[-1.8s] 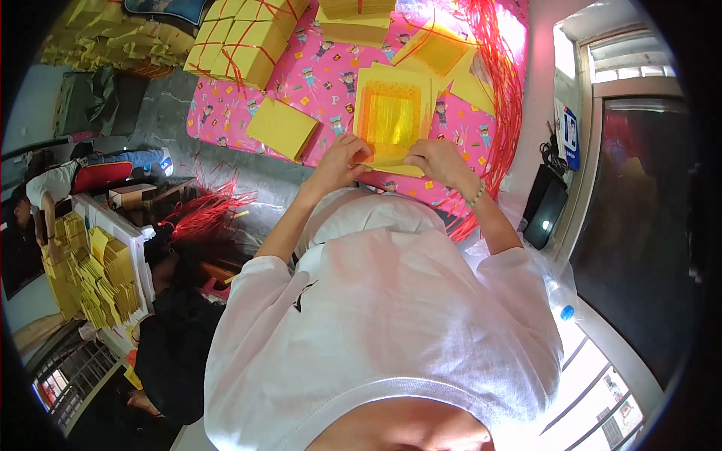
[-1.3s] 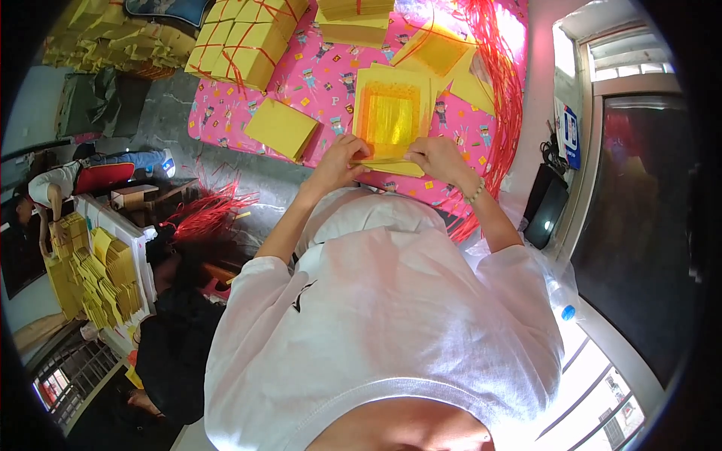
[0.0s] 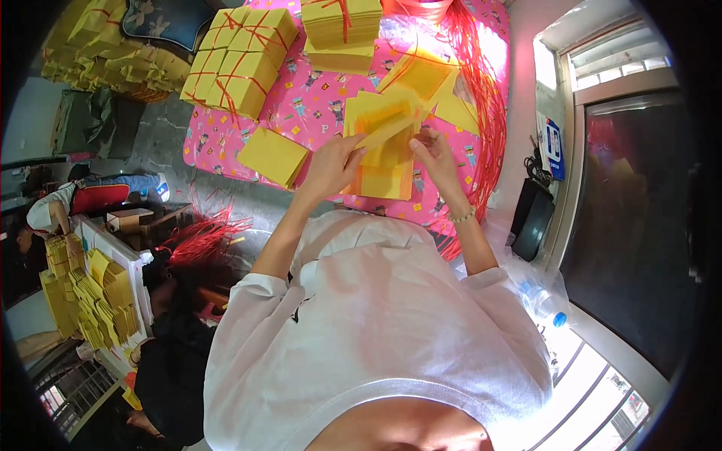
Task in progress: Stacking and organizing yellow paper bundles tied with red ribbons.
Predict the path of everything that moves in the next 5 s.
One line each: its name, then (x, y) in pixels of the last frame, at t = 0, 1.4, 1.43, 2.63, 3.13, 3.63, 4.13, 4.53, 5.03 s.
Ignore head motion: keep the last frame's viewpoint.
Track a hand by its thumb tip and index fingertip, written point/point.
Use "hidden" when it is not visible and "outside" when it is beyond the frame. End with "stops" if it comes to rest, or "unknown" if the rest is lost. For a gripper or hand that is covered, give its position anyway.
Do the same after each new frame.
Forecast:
yellow gold-foil paper sheaf: (386, 129) (394, 146) (393, 146) (393, 137) (393, 138) (398, 136) (395, 143) (386, 145) (379, 143)
left hand: (358, 154)/(364, 139) (377, 143)/(368, 112) (378, 143)/(369, 112) (378, 117)/(382, 114) (382, 118)/(386, 116) (382, 123)/(380, 108) (380, 125)/(380, 111) (374, 124)/(377, 109) (367, 123)/(373, 114)
right hand: (410, 146)/(426, 128) (405, 144)/(408, 121) (405, 144)/(408, 121) (404, 121)/(399, 114) (405, 123)/(400, 115) (409, 132)/(413, 110) (422, 116)/(411, 113) (424, 120)/(413, 134) (400, 134)/(396, 150)

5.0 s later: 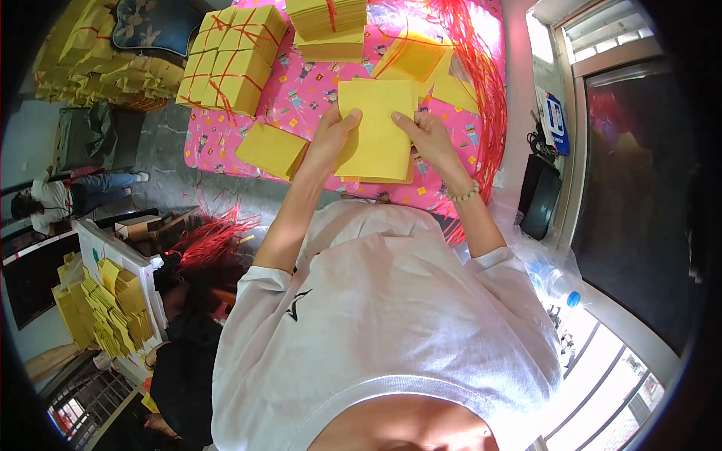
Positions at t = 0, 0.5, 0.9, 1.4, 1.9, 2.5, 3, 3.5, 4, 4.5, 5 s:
yellow gold-foil paper sheaf: (376, 127) (355, 125) (341, 122) (316, 117) (331, 161) (307, 167) (270, 145) (276, 152) stops
left hand: (361, 108)/(366, 98) (340, 108)/(346, 100) (323, 106)/(330, 99) (300, 110)/(301, 100) (314, 153)/(312, 138) (287, 167)/(284, 157) (255, 150)/(254, 143) (263, 155)/(261, 151) stops
right hand: (396, 116)/(393, 133) (374, 126)/(378, 147) (364, 133)/(370, 152) (357, 140)/(356, 151) (345, 117)/(345, 124) (329, 156)/(329, 161) (384, 145)/(380, 143) (398, 149)/(395, 146) (401, 148)/(399, 145) (408, 148)/(405, 145) (413, 149)/(411, 145)

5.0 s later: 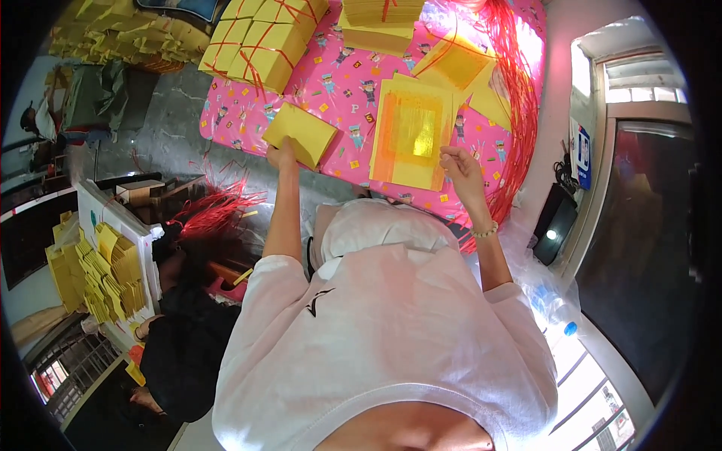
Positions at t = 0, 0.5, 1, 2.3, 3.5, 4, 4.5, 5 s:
yellow gold-foil paper sheaf: (412, 133) (412, 133) (417, 137) (419, 133) (443, 119) stops
left hand: (286, 135)/(281, 135) (287, 135)/(266, 144) (365, 165)/(359, 144) (385, 180)/(386, 159) (413, 133)/(399, 113) (418, 112)/(415, 94) (418, 98)/(422, 87) (419, 102)/(423, 90)
right hand: (445, 156)/(442, 151) (424, 189)/(429, 166) (429, 186)/(433, 176) (428, 167)/(433, 167) (433, 136)/(436, 113) (443, 121)/(441, 106) (447, 112)/(439, 103) (444, 115)/(442, 101)

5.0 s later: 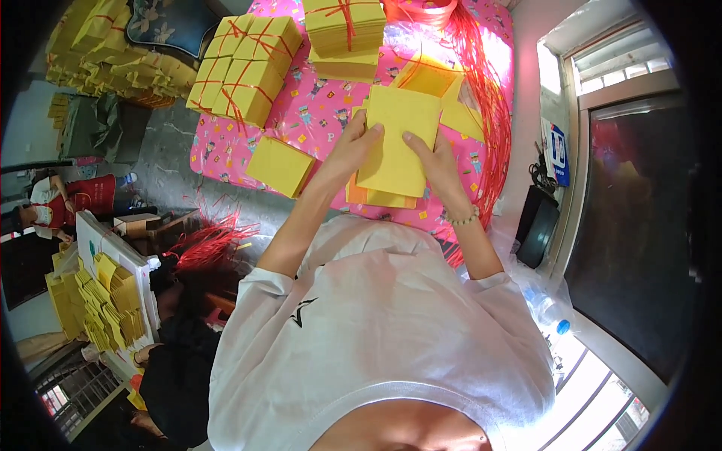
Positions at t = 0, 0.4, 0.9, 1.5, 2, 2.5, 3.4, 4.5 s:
yellow gold-foil paper sheaf: (398, 141) (401, 142) (398, 145) (383, 149) (385, 152) (374, 148) (357, 145) (300, 175)
left hand: (383, 125)/(387, 114) (386, 134)/(384, 118) (379, 135)/(377, 120) (367, 135)/(368, 115) (368, 135)/(369, 118) (360, 133)/(362, 118) (338, 136)/(336, 121) (283, 178)/(283, 166)
right hand: (407, 135)/(406, 122) (406, 143)/(410, 122) (423, 125)/(415, 116) (419, 129)/(410, 140) (408, 136)/(398, 145) (395, 146)/(395, 164) (388, 166)/(382, 177) (330, 177)/(332, 180)

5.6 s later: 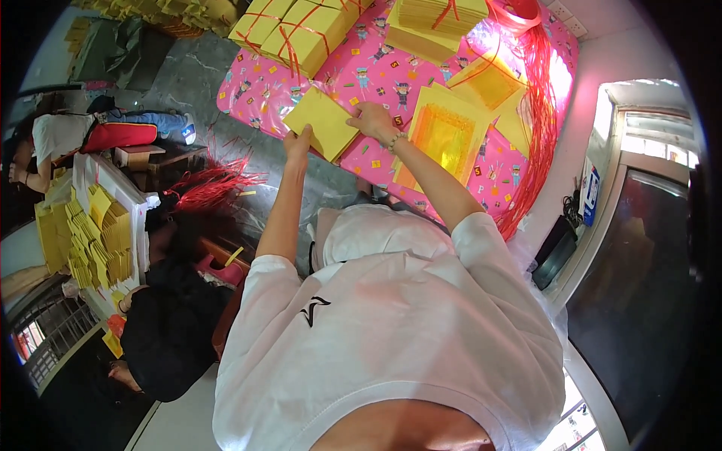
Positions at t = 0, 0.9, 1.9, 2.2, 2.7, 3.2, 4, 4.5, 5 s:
left hand: (307, 123)/(305, 122) (307, 123)/(306, 120) (307, 123)/(281, 126) (387, 166)/(385, 148) (401, 186)/(410, 167) (400, 184)/(407, 167) (401, 183)/(407, 166) (408, 184)/(416, 165) (425, 148)/(432, 135)
right hand: (348, 124)/(357, 120) (458, 160)/(456, 156) (441, 201)/(447, 183) (443, 198)/(447, 191) (447, 187)/(450, 186) (447, 184)/(452, 183) (447, 182)/(453, 184) (450, 179)/(455, 181) (479, 157)/(498, 137)

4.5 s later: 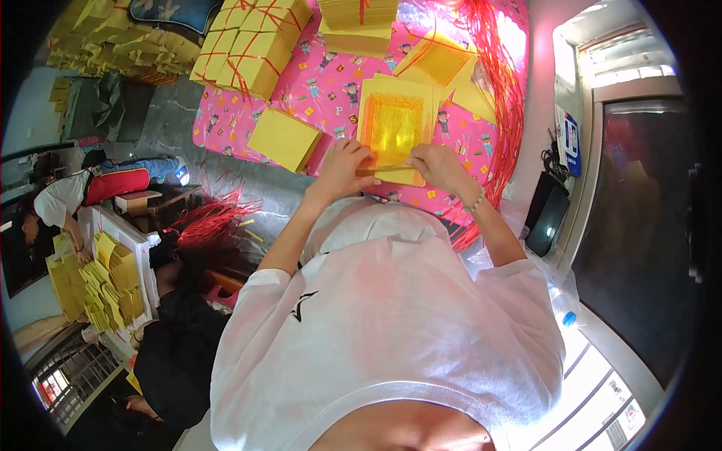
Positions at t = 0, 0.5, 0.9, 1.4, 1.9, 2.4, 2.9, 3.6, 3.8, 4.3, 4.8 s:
yellow gold-foil paper sheaf: (395, 130) (401, 118) (401, 115) (407, 118) (411, 122) (405, 110) (405, 117) (407, 120) (405, 117) stops
left hand: (370, 177)/(372, 157) (372, 136)/(376, 122) (388, 132)/(394, 122) (388, 121)/(376, 96) (394, 120)/(394, 101) (390, 101)/(393, 88) (394, 107)/(390, 87) (392, 109)/(389, 88) (391, 101)/(390, 85) (387, 97)/(395, 93) (386, 102)/(385, 86)
right hand: (410, 162)/(417, 163) (429, 131)/(446, 107) (403, 132)/(405, 100) (406, 130)/(411, 108) (424, 106)/(423, 94) (414, 93)/(413, 83) (413, 106)/(420, 83) (417, 106)/(421, 86) (418, 95)/(417, 84) stops

